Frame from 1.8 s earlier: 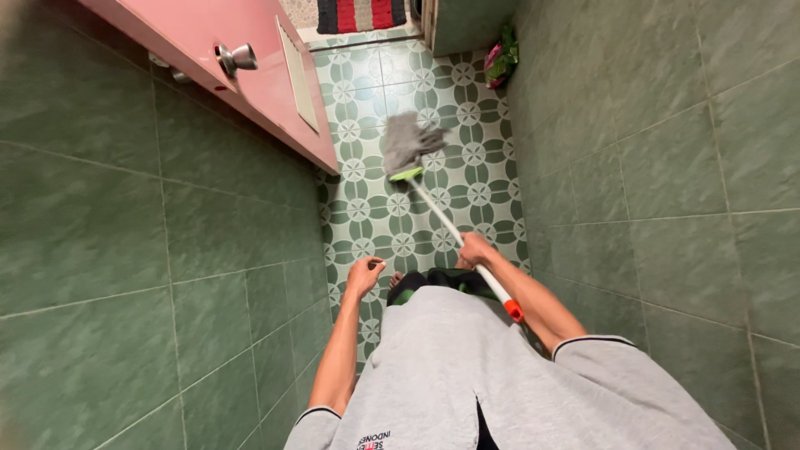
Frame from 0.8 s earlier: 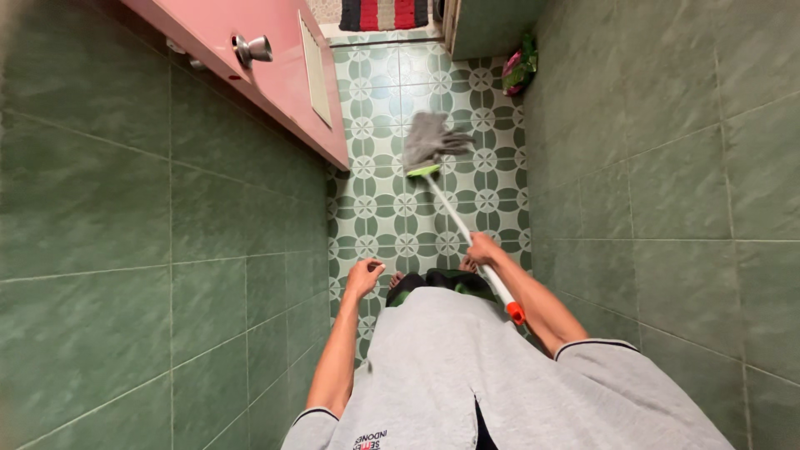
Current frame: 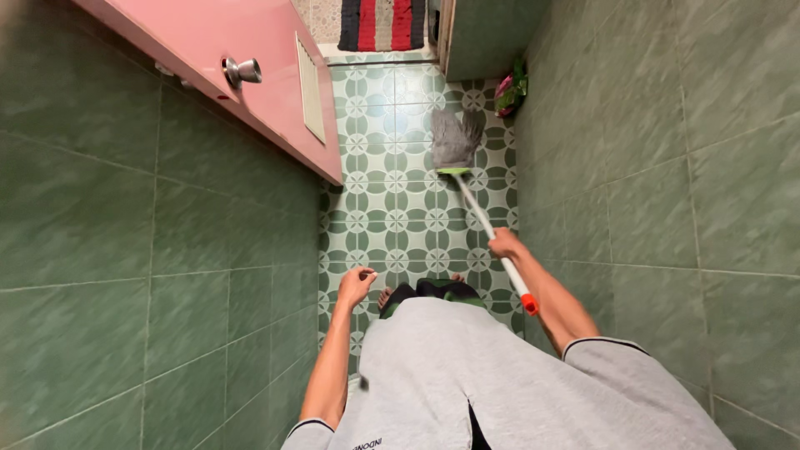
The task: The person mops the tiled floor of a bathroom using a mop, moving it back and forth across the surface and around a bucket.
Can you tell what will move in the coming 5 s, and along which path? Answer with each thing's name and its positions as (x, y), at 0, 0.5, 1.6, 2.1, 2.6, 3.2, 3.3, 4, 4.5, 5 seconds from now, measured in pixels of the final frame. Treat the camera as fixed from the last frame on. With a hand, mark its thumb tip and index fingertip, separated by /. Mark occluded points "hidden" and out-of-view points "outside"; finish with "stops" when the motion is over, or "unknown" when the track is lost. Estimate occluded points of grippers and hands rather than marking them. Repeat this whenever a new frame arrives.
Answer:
grey string mop with white handle: (470, 198) (419, 217) (417, 176) (456, 143) (400, 146) (424, 88) (410, 91) (395, 78) (388, 132) (387, 189)
left hand: (379, 271)/(375, 267) (390, 270)/(386, 268) (390, 225)/(385, 223) (375, 220)/(371, 220) (371, 211)/(369, 212) (381, 184)/(376, 184) (383, 180)/(378, 181) (399, 198)/(393, 202) (397, 229)/(390, 233) (397, 287)/(391, 289)
right hand: (488, 241)/(485, 236) (460, 258)/(454, 252) (458, 218)/(450, 212) (478, 184)/(475, 179) (442, 185)/(436, 174) (457, 121)/(451, 120) (448, 124)/(442, 120) (444, 93)/(436, 94) (445, 147)/(440, 145) (436, 204)/(432, 198)

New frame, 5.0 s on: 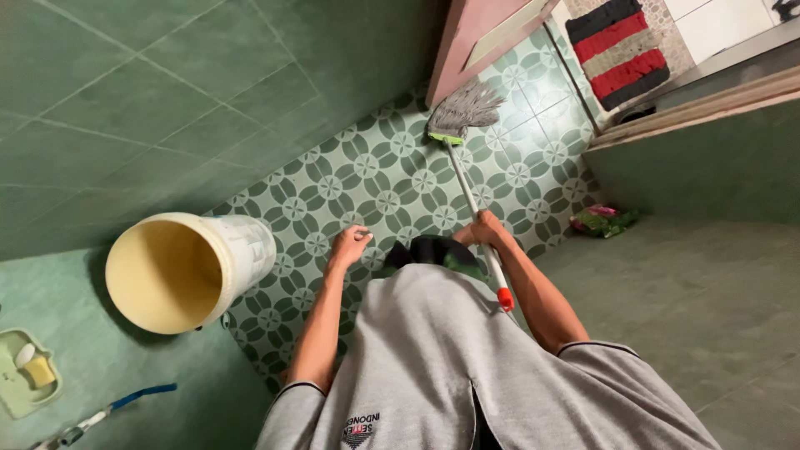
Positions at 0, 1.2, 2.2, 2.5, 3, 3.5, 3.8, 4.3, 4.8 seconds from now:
grey string mop with white handle: (459, 170) (363, 230) (367, 237) (428, 198) (391, 225) (411, 208) (439, 207) (314, 266) (350, 242)
left hand: (373, 233)/(367, 227) (332, 295)/(328, 292) (351, 309)/(345, 306) (358, 307)/(350, 303) (367, 307)/(359, 305) (364, 309)/(357, 305) (341, 315)/(336, 312) (310, 333)/(306, 328) (300, 333)/(297, 327)
right hand: (470, 225)/(473, 218) (416, 270)/(409, 256) (421, 278)/(414, 253) (474, 238)/(469, 223) (444, 265)/(442, 253) (465, 247)/(453, 234) (474, 252)/(472, 237) (370, 295)/(365, 286) (397, 292)/(395, 271)

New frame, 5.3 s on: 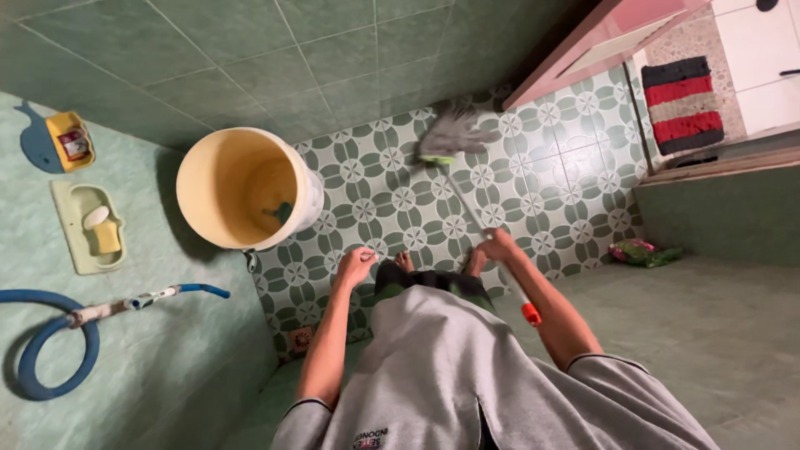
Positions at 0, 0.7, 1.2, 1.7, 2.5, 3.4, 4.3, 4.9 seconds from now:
grey string mop with white handle: (455, 186) (461, 197) (445, 196) (424, 205) (465, 190) (517, 190) (548, 184) (515, 193)
left hand: (380, 254)/(375, 250) (379, 255)/(374, 250) (384, 253)/(377, 248) (382, 251)/(376, 246) (395, 252)/(390, 246) (416, 242)/(412, 237) (455, 224)/(449, 220) (490, 213)/(483, 208)
right hand: (480, 242)/(480, 226) (483, 248)/(490, 240) (467, 255)/(463, 241) (462, 264)/(458, 246) (476, 261)/(481, 244) (524, 251)/(524, 239) (555, 243)/(554, 232) (536, 254)/(536, 239)

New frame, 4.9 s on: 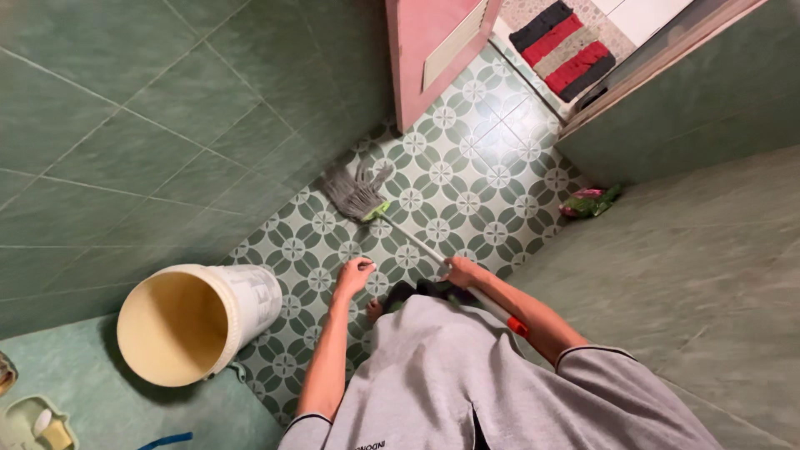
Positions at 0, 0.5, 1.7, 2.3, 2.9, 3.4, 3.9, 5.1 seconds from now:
grey string mop with white handle: (400, 229) (502, 184) (479, 167) (478, 144) (525, 99) (555, 113) (475, 83) (500, 96)
left hand: (379, 261)/(374, 258) (393, 254)/(386, 249) (384, 190)/(381, 186) (376, 165)/(374, 162) (421, 137)/(416, 135) (443, 123)/(439, 120) (427, 104)/(424, 101) (420, 93)/(420, 94)
right hand: (441, 276)/(440, 260) (517, 225)/(517, 221) (480, 220)/(481, 210) (473, 198)/(473, 191) (521, 144)/(520, 141) (541, 160)/(541, 155) (468, 139)/(473, 130) (473, 138)/(478, 135)

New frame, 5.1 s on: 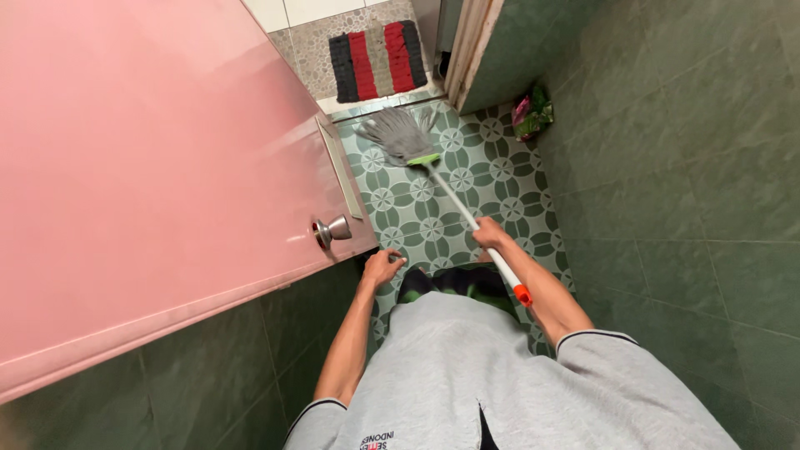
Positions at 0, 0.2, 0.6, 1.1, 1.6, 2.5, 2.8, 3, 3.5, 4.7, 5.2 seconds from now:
grey string mop with white handle: (444, 185) (462, 187) (413, 216) (489, 199) (452, 230) (500, 217) (502, 217) (542, 222) (492, 231) (538, 217) (503, 249)
left hand: (405, 259)/(400, 255) (404, 260)/(399, 255) (409, 263)/(402, 257) (423, 274)/(416, 268) (437, 279)/(430, 272) (448, 269)/(441, 264) (450, 266)/(444, 261) (455, 264)/(447, 260) (470, 269)/(464, 263) (502, 286)/(491, 278) (496, 305)/(485, 300)
right hand: (473, 233)/(466, 222) (482, 233)/(476, 224) (454, 263)/(446, 255) (509, 243)/(502, 237) (488, 274)/(481, 265) (513, 274)/(506, 265) (516, 278)/(511, 263) (543, 274)/(538, 262) (517, 293)/(511, 277) (563, 275)/(558, 267) (543, 302)/(535, 291)

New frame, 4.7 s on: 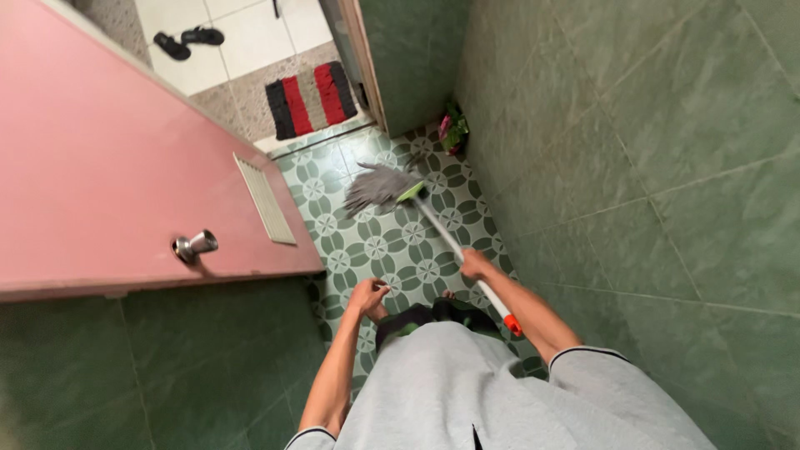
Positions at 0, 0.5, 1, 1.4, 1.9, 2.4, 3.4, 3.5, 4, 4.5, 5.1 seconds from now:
grey string mop with white handle: (430, 216) (396, 250) (427, 234) (385, 273) (418, 256) (386, 287) (412, 276) (398, 289) (392, 310) (462, 268) (422, 317)
left hand: (393, 284)/(388, 279) (389, 304)/(384, 301) (370, 326)/(363, 319) (365, 349)/(358, 340) (357, 365)/(352, 357) (356, 378)/(350, 369) (362, 393)/(355, 384) (363, 393)/(357, 385) (383, 386)/(375, 376) (406, 380)/(397, 372) (428, 383)/(418, 374)
right hand: (460, 268)/(457, 262) (439, 296)/(433, 286) (458, 277)/(456, 271) (429, 314)/(427, 309) (450, 297)/(447, 288) (422, 336)/(421, 326) (440, 320)/(438, 313) (429, 330)/(427, 321) (441, 350)/(431, 332) (493, 306)/(482, 299) (474, 346)/(459, 335)

